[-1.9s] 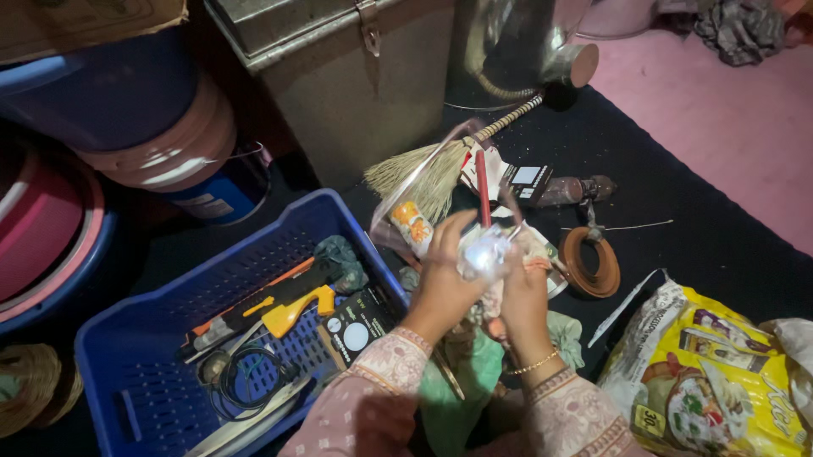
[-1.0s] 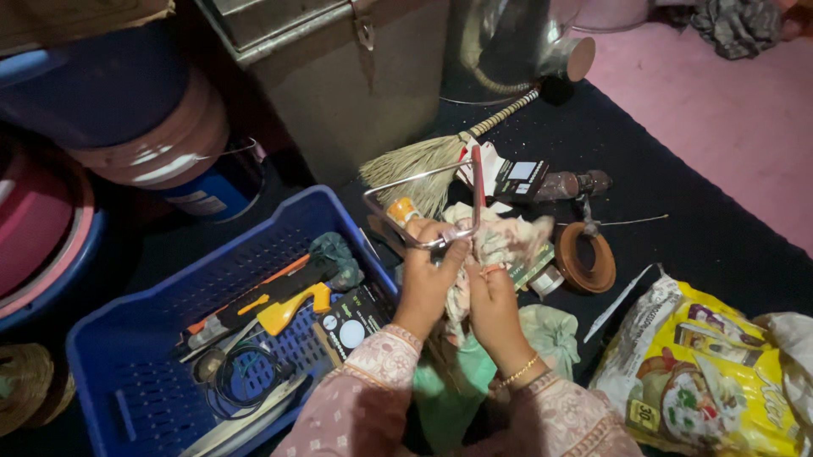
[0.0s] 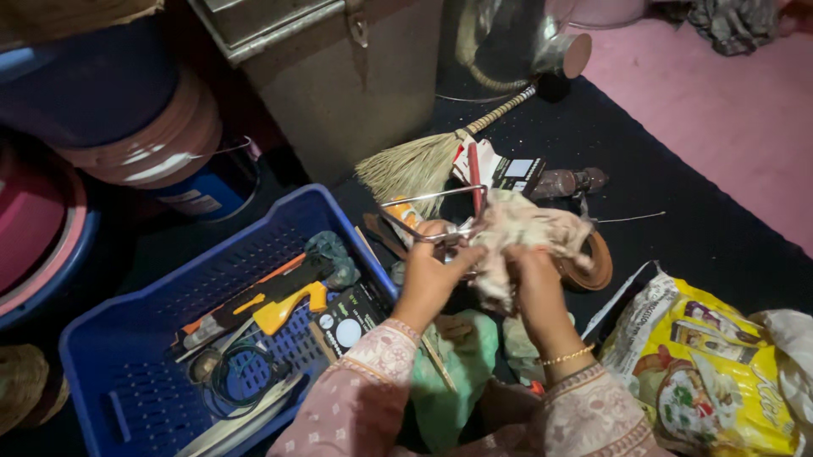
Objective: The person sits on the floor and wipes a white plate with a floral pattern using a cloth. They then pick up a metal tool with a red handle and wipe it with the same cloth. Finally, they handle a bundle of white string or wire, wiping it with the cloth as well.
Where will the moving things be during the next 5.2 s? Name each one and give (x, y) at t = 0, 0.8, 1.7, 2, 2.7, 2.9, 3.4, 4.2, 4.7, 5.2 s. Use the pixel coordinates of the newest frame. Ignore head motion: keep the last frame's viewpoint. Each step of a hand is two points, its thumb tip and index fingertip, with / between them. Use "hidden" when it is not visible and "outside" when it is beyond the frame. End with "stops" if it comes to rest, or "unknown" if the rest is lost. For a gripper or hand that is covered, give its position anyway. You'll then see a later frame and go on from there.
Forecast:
chrome towel ring with square mount: (438, 221) (437, 235) hidden hidden (447, 221) (445, 217) (466, 226) (492, 237) (521, 242) (515, 256)
floral wiping cloth: (521, 239) (483, 251) (430, 215) (425, 217) (496, 244) (481, 261) (467, 277) (471, 282) (505, 246) (543, 255)
left hand: (482, 250)/(463, 235) (445, 237)/(458, 236) (397, 219)/(409, 207) (394, 215)/(406, 210) (475, 235)/(473, 238) (477, 237)/(470, 234) (480, 268)/(475, 262) (443, 221)/(461, 231) (461, 235)/(469, 227) (448, 242)/(467, 228)
right hand: (511, 243)/(503, 270) (493, 265)/(492, 244) (564, 228)/(557, 225) (545, 238)/(544, 219) (485, 271)/(513, 236) (471, 269)/(487, 233) (474, 267)/(469, 263) (474, 267)/(463, 260) (493, 245)/(494, 220) (617, 214)/(579, 212)

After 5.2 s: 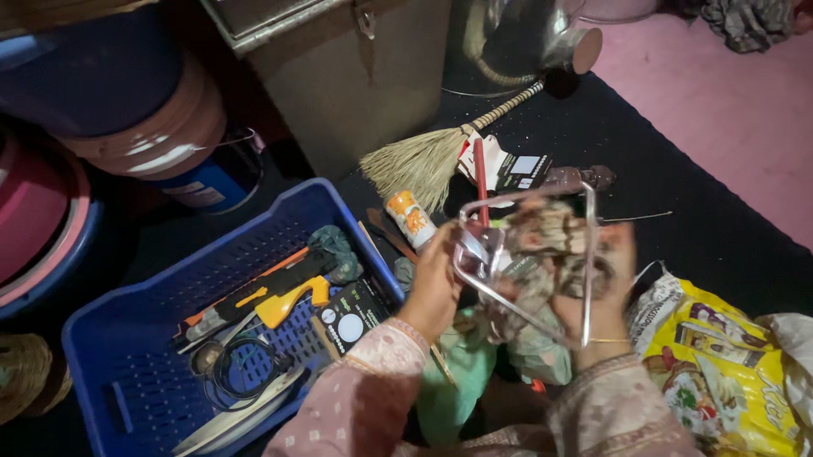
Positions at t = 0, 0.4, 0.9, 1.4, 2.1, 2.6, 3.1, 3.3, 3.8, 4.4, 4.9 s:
chrome towel ring with square mount: (518, 256) (496, 231) (472, 245) (454, 271) (439, 293) (452, 232) (429, 262) (455, 262) (479, 279) (456, 224) (513, 203)
floral wiping cloth: (546, 256) (646, 245) (576, 246) (479, 253) (461, 281) (469, 245) (481, 269) (590, 259) (511, 250) (520, 252) (540, 251)
left hand: (450, 242)/(469, 227) (445, 230)/(461, 228) (477, 243)/(477, 225) (466, 247)/(473, 232) (405, 255)/(406, 246) (401, 236)/(404, 228) (414, 245)/(424, 216) (436, 249)/(444, 217) (472, 262)/(478, 240) (501, 272)/(469, 200) (517, 272)/(449, 212)
right hand: (623, 216)/(585, 213) (742, 230)/(707, 207) (660, 215)/(633, 215) (476, 247)/(492, 217) (467, 267)/(460, 267) (480, 238)/(466, 232) (496, 262)/(496, 237) (634, 249)/(653, 233) (513, 245)/(511, 214) (534, 232)/(518, 220) (573, 242)/(558, 233)

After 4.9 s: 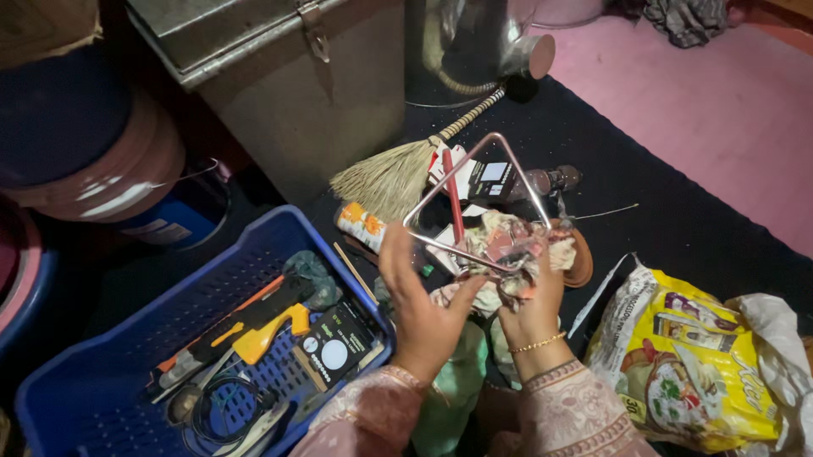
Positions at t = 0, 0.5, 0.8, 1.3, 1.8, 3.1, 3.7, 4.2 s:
chrome towel ring with square mount: (480, 213) (389, 285) (365, 284) (412, 296) (435, 270) (420, 276) (423, 222) (398, 233)
floral wiping cloth: (511, 258) (461, 291) (508, 262) (482, 274) (502, 266) (545, 244) (475, 259) (427, 250)
left hand: (486, 282)/(412, 230) (474, 281)/(454, 232) (435, 262)/(429, 237) (475, 329)/(479, 328) (482, 313)/(475, 306) (453, 312)/(457, 280) (438, 266)/(442, 235) (389, 244)/(414, 221)
right hand: (541, 246)/(526, 238) (453, 245)/(442, 260) (560, 219)/(531, 220) (474, 255)/(474, 238) (499, 228)/(493, 224) (560, 207)/(568, 205) (483, 259)/(480, 231) (441, 274)/(442, 246)

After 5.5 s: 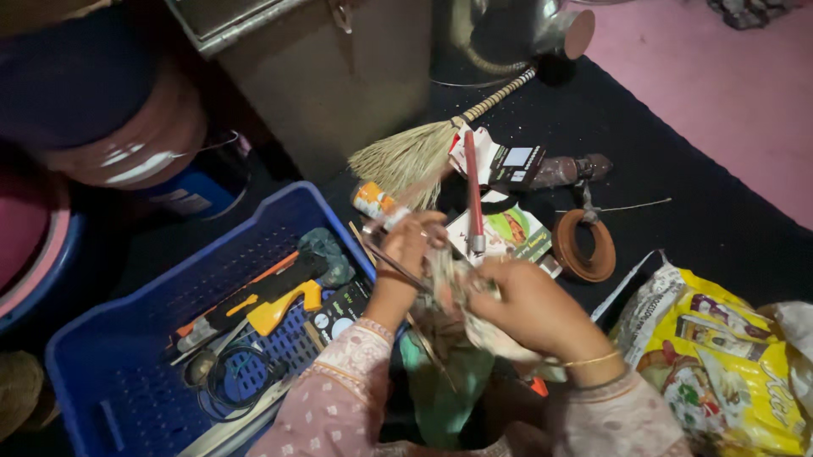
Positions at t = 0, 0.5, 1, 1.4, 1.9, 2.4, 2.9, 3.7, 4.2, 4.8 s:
chrome towel ring with square mount: (406, 235) (390, 219) (389, 218) (368, 220) (401, 234) (404, 239) (418, 249) (424, 257) (421, 257) (385, 243)
floral wiping cloth: (470, 307) (448, 245) (455, 240) (524, 260) (471, 328) (481, 329) (478, 335) (477, 333) (477, 334) (504, 292)
left hand: (411, 219)/(438, 217) (436, 232)/(452, 226) (440, 225)/(449, 221) (397, 217)/(414, 215) (426, 231)/(433, 220) (424, 239)/(428, 217) (445, 256)/(436, 224) (450, 258)/(436, 226) (442, 255)/(429, 222) (410, 242)/(417, 223)
right hand: (477, 292)/(472, 283) (468, 248)/(470, 236) (465, 255)/(464, 234) (543, 241)/(548, 225) (456, 277)/(451, 291) (474, 278)/(466, 291) (472, 280)/(454, 292) (475, 288)/(463, 289) (479, 284)/(459, 286) (521, 246)/(500, 248)

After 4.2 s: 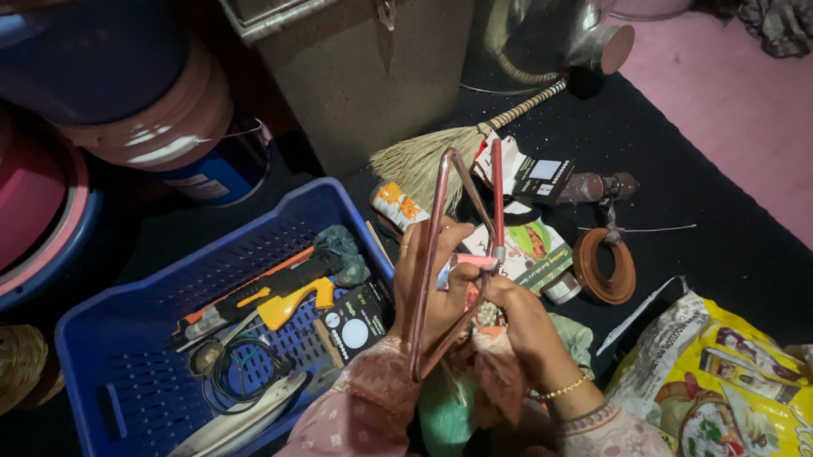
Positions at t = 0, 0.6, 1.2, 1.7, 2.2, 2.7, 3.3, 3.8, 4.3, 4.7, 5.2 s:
chrome towel ring with square mount: (451, 260) (426, 242) (393, 236) (403, 247) (473, 245) (437, 232) (352, 332) (365, 324) (357, 316) stops
floral wiping cloth: (493, 343) (527, 303) (562, 258) (550, 290) (516, 281) (483, 309) (486, 313) (532, 297) (610, 264) (663, 255) (665, 259)
pale grey-green knotted plastic bag: (455, 352) (455, 352) (455, 352) (455, 352) (455, 352) (455, 352) (455, 352) (455, 352) (455, 352) (460, 337) (505, 315)
left hand: (478, 261)/(464, 225) (445, 244)/(451, 224) (393, 237)/(433, 233) (391, 233)/(445, 236) (417, 237)/(455, 248) (394, 225)/(405, 226) (318, 299)/(326, 293) (344, 318)/(346, 316) (486, 239)/(487, 232) (467, 325)/(464, 318) (498, 294)/(501, 276)
right hand: (500, 293)/(478, 292) (549, 258)/(526, 258) (570, 250)/(574, 242) (557, 266)/(563, 258) (525, 257)/(518, 241) (487, 266)/(485, 252) (484, 286)/(488, 278) (532, 271)/(545, 258) (624, 268)/(664, 242) (675, 266)/(715, 246) (676, 265)/(731, 246)

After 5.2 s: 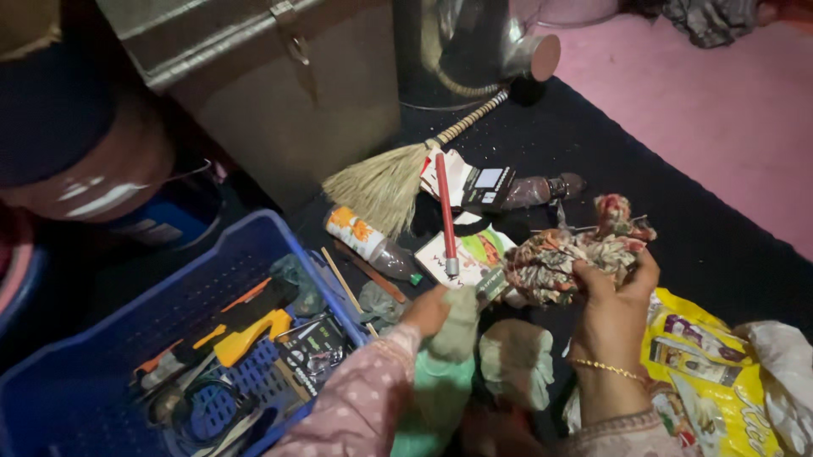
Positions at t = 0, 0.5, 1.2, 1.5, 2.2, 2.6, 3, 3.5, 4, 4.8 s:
floral wiping cloth: (574, 258) (469, 324) (435, 285) (462, 284) (430, 288) (451, 282) (447, 285) (487, 275) (507, 290) (512, 325)
pale grey-green knotted plastic bag: (455, 324) (428, 302) (373, 288) (394, 287) (386, 291) (388, 282) (390, 284) (410, 296) (411, 313) (431, 305)
left hand: (447, 304)/(450, 285) (417, 271)/(429, 245) (386, 286)/(380, 269) (392, 266)/(389, 264) (403, 267)/(397, 273) (379, 251)/(383, 256) (385, 251)/(384, 255) (410, 282)/(417, 280) (414, 287)/(432, 311) (405, 319)/(415, 273)
right hand: (581, 263)/(631, 239) (449, 294)/(441, 260) (421, 305)/(433, 260) (446, 273)/(452, 252) (432, 292)/(426, 270) (451, 259)/(448, 243) (455, 267)/(455, 251) (499, 243)/(497, 239) (521, 243)/(515, 244) (497, 294)/(494, 296)

